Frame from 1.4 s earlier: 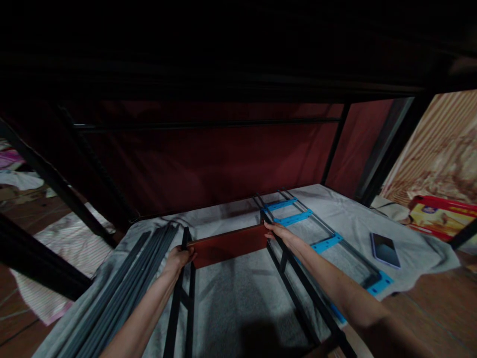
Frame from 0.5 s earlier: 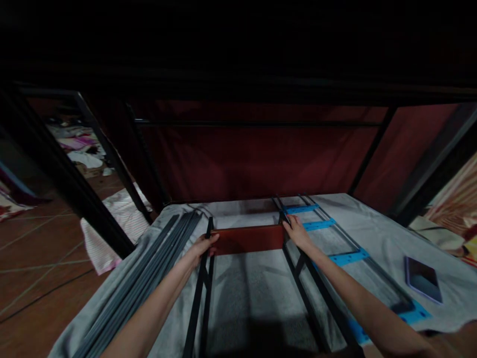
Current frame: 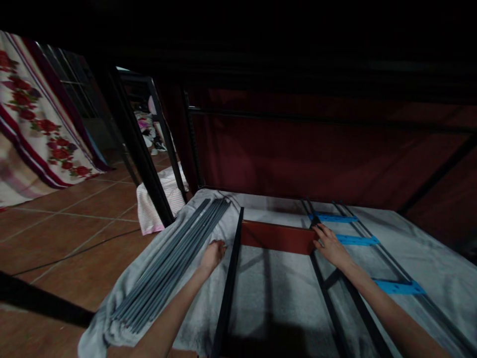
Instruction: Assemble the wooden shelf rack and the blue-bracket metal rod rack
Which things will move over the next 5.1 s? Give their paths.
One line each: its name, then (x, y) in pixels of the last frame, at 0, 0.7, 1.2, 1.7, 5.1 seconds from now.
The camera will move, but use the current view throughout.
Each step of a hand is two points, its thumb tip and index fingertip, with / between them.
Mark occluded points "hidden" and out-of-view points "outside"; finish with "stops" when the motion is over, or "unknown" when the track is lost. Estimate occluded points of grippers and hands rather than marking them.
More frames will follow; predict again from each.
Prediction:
left hand: (224, 251)/(225, 251) (225, 230)/(228, 229) (226, 229)/(231, 227) (230, 226)/(232, 227) (239, 217)/(234, 220)

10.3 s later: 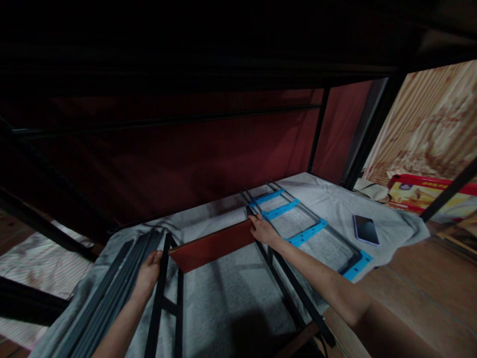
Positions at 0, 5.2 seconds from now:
right hand: (253, 228)/(250, 216) (318, 288)/(306, 295)

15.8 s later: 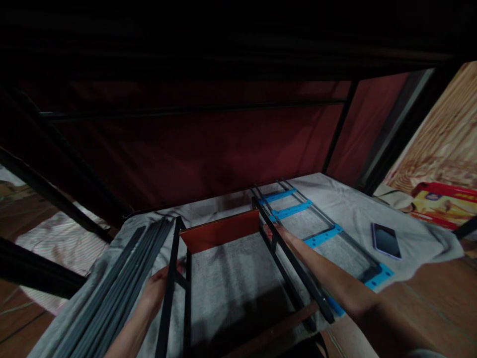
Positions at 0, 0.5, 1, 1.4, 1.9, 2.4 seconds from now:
wooden shelf rack with black metal frame: (223, 233) (222, 234) (216, 209) (211, 208) (221, 237) (227, 250)
left hand: (179, 270)/(177, 269) (177, 251)/(178, 250) (149, 237)/(146, 234) (79, 271)/(117, 269) (93, 336)/(118, 330) (80, 356)/(123, 347)

